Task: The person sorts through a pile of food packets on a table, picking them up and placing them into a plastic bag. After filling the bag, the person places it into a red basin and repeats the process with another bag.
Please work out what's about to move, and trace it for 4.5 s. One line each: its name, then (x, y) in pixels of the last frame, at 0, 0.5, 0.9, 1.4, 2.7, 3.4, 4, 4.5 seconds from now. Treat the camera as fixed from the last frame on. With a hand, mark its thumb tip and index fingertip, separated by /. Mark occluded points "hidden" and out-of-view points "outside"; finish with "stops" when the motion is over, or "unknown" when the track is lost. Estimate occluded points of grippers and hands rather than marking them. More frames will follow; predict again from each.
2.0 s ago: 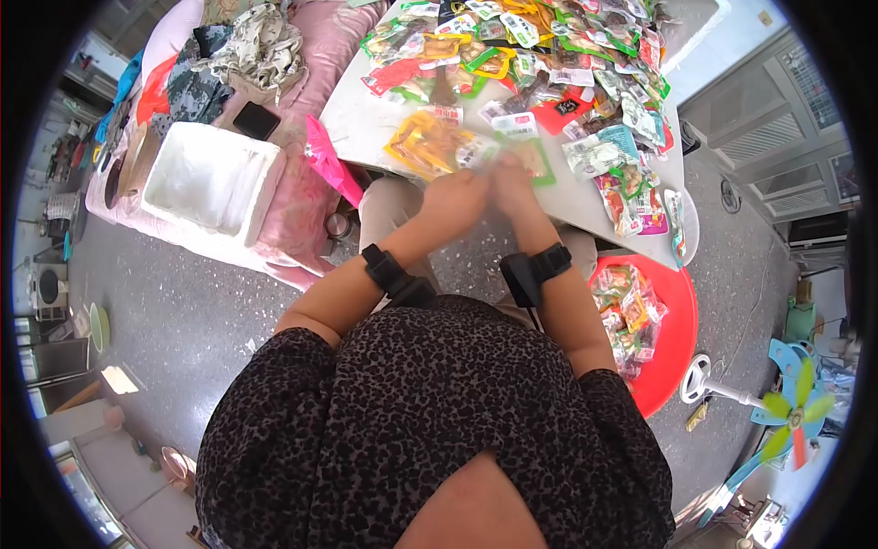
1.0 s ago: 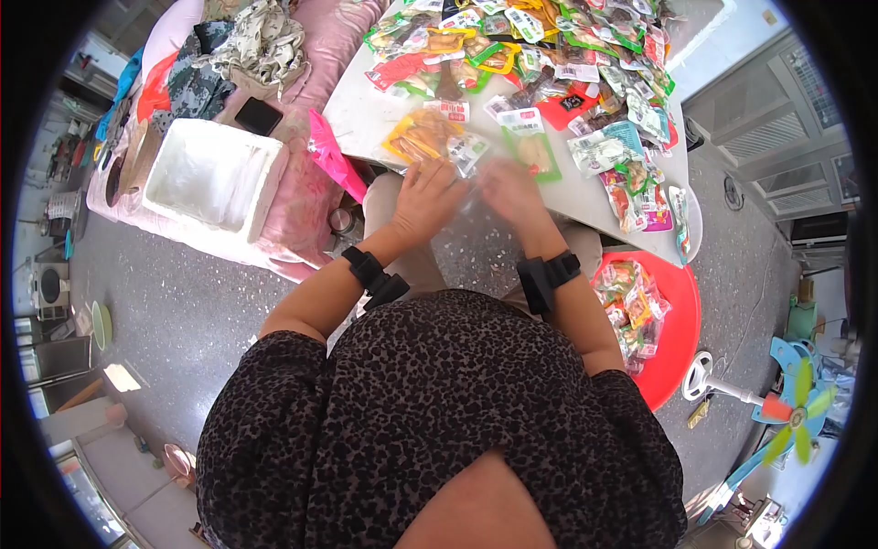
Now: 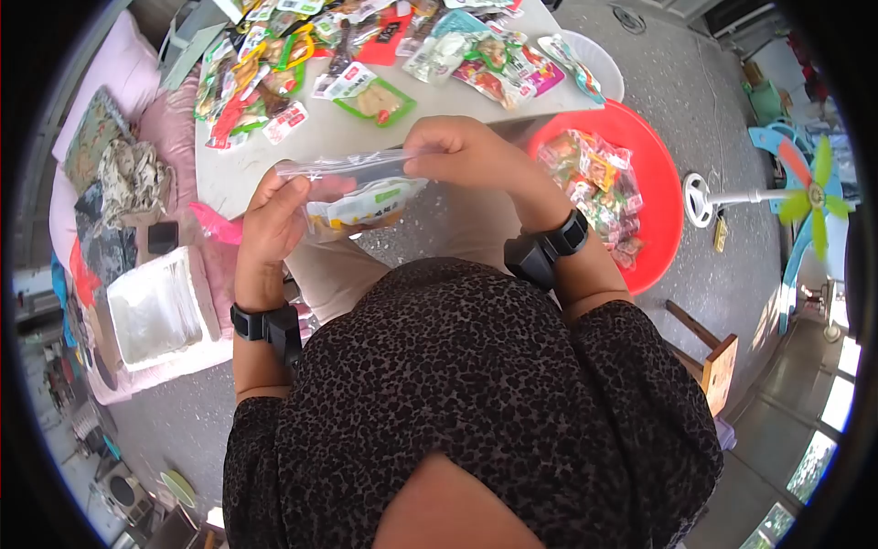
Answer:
clear zip bag with yellow snack packets: (357, 196) (505, 178) (647, 201) (623, 249) hidden hidden hidden hidden
clear zip bag: hidden hidden hidden hidden hidden hidden (149, 319) (164, 327)
left hand: (302, 177)/(322, 174) (387, 160)/(403, 161) (389, 171)/(398, 171) (384, 204)/(387, 205) (350, 195)/(353, 195) (163, 302)/(153, 306) (160, 317)/(161, 318) (193, 312)/(190, 306)
right hand: (412, 170)/(412, 163) (541, 183)/(538, 177) (664, 210)/(663, 212) (641, 255)/(641, 255) (595, 166)/(595, 161) (455, 161)/(451, 153) stops

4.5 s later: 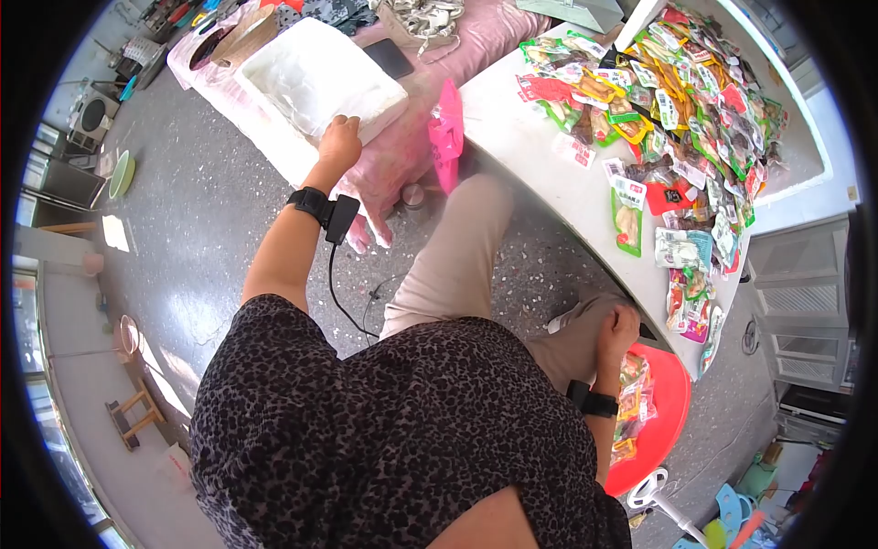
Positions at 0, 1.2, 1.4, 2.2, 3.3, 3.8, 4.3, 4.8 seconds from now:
clear zip bag: (318, 104) (522, 228) (516, 225) (524, 230) (521, 224) (561, 219) (563, 184) (562, 188)
green and white snack packet: (627, 215) (627, 215) (627, 215) (627, 215) (627, 215) (627, 215) (628, 206) (604, 221)
left hand: (352, 132)/(354, 125) (537, 276)/(529, 269) (541, 267)/(531, 266) (541, 257)/(529, 265) (527, 246)/(518, 246) (552, 190)/(562, 181) (578, 207)/(577, 201) (579, 212)/(577, 202)
right hand: (614, 315)/(617, 309) (556, 252)/(552, 246) (547, 251)/(543, 246) (536, 267)/(533, 254) (545, 252)/(539, 254) (565, 228)/(561, 227) (624, 226)/(648, 209) (622, 213)/(644, 195)

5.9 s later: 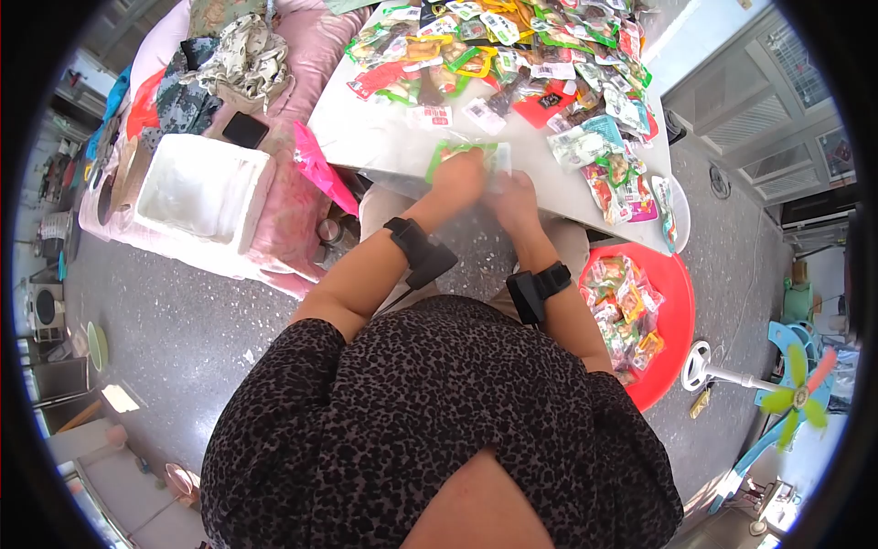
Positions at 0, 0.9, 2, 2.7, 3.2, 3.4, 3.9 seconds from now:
clear zip bag: (453, 162) (430, 139) (453, 145) stops
green and white snack packet: (465, 159) (434, 140) (452, 145) stops
green and white snack packet: hidden hidden (398, 82) (464, 97) (505, 193) (509, 227) (508, 211)
left hand: (478, 165)/(474, 161) (491, 161)/(493, 155) (400, 82)/(402, 78) (438, 62)/(438, 59) (469, 169)/(479, 168) (483, 205)/(491, 205) (486, 185)/(494, 190)
right hand: (500, 174)/(498, 172) (490, 152)/(488, 148) (514, 159)/(513, 156) (520, 151)/(516, 146) (538, 201)/(531, 182) (541, 220)/(536, 200) (547, 232)/(541, 207)

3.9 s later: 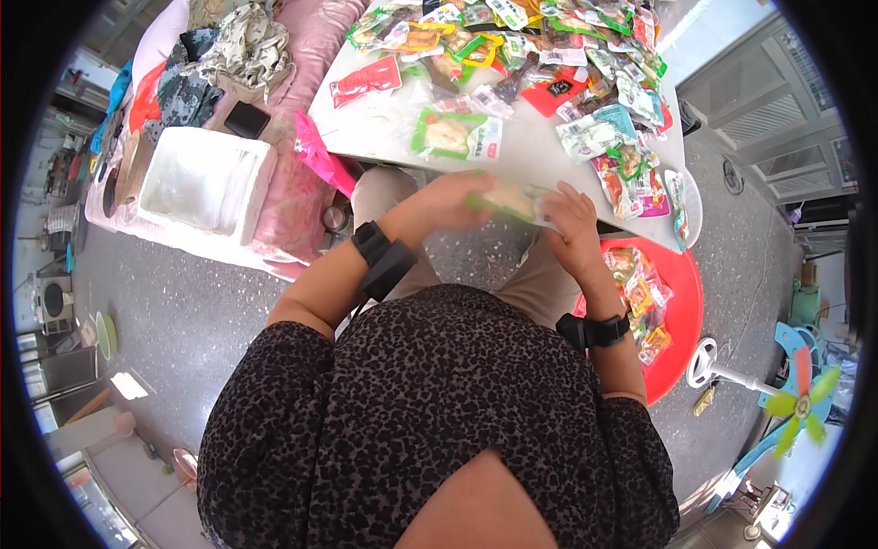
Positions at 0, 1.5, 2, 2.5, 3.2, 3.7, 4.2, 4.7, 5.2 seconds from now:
green and white snack packet: (513, 205) (529, 155) (528, 194) (560, 179) (543, 169) (485, 144) hidden hidden hidden
green and white snack packet: (449, 69) (449, 69) (449, 69) (449, 69) (449, 69) (449, 69) (449, 69) (461, 62) (472, 56)
left hand: (490, 177)/(498, 182) (489, 147)/(495, 153) (500, 169)/(497, 149) (501, 174)/(486, 157) (489, 158)/(482, 157) (511, 174)/(503, 172) (507, 172)/(500, 169) (467, 86)/(464, 76) (471, 78)/(470, 75)
right hand: (553, 227)/(547, 202) (564, 181)/(564, 173) (575, 199)/(566, 186) (584, 187)/(584, 173) (570, 176)/(564, 165) (519, 161)/(512, 152) (504, 162)/(496, 156) (523, 159)/(523, 153) (524, 159)/(523, 153)

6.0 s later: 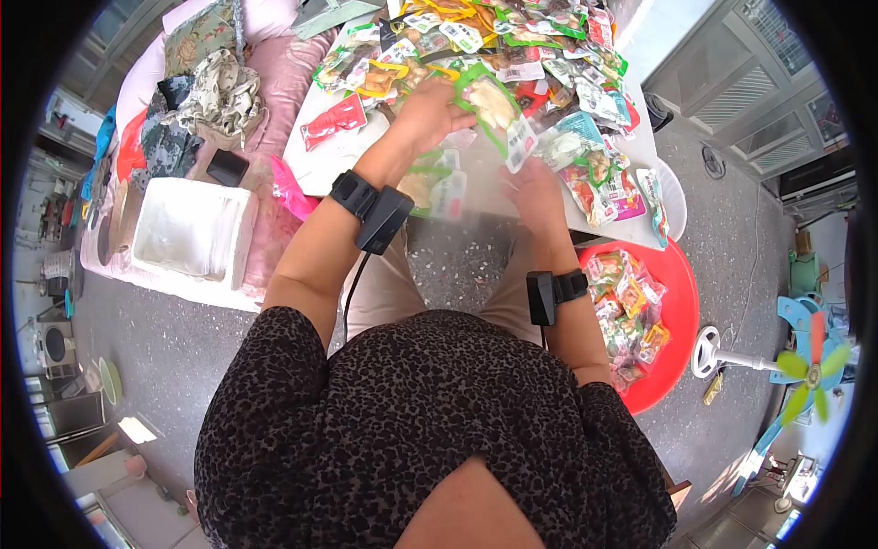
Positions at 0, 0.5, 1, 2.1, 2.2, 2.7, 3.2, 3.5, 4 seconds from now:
clear zip bag: (434, 187) (434, 187) (434, 187) (419, 190) (422, 189) (422, 188) (419, 189) (407, 191) (405, 185)
green and white snack packet: (495, 115) (501, 172) (507, 206) (540, 210) (540, 206) (521, 201) (462, 176) (460, 176) hidden
left hand: (455, 89)/(461, 83) (461, 167)/(463, 162) (475, 202)/(477, 196) (485, 205)/(471, 193) (483, 202)/(471, 193) (472, 194)/(466, 194) (474, 201)/(468, 200) (475, 206)/(471, 204) (474, 211)/(471, 208)
right hand: (529, 161)/(519, 152) (533, 186)/(533, 170) (541, 209)/(538, 194) (567, 212)/(566, 203) (566, 207)/(566, 196) (544, 194)/(540, 184) (489, 183)/(483, 174) (493, 197)/(488, 192) (469, 183)/(456, 175)

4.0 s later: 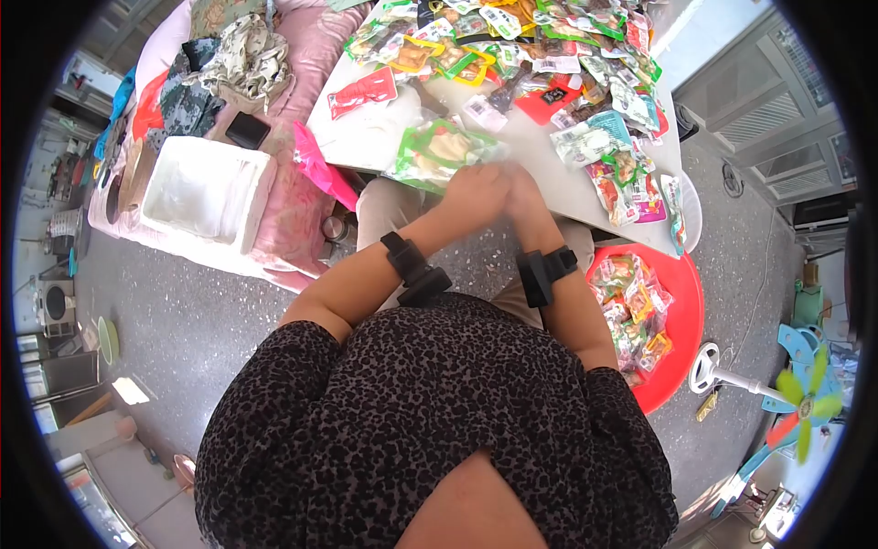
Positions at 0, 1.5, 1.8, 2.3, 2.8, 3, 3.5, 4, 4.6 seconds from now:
clear zip bag: (444, 155) (446, 154) (447, 154) (504, 163) (528, 189) (548, 229) (572, 285) (649, 326) (640, 335)
left hand: (500, 194)/(498, 192) (470, 195)/(484, 183) (466, 177)/(477, 166) (464, 119)/(480, 116) (478, 138)/(489, 138) (496, 169)/(509, 167) (548, 244)/(550, 246) (613, 281)/(612, 281) (499, 245)/(500, 246)
right hand: (497, 167)/(484, 158) (520, 158)/(516, 153) (548, 154)/(546, 150) (572, 165)/(560, 137) (560, 203)/(556, 183) (569, 235)/(569, 213) (566, 296)/(568, 277) (640, 323)/(639, 313) (651, 328)/(653, 327)

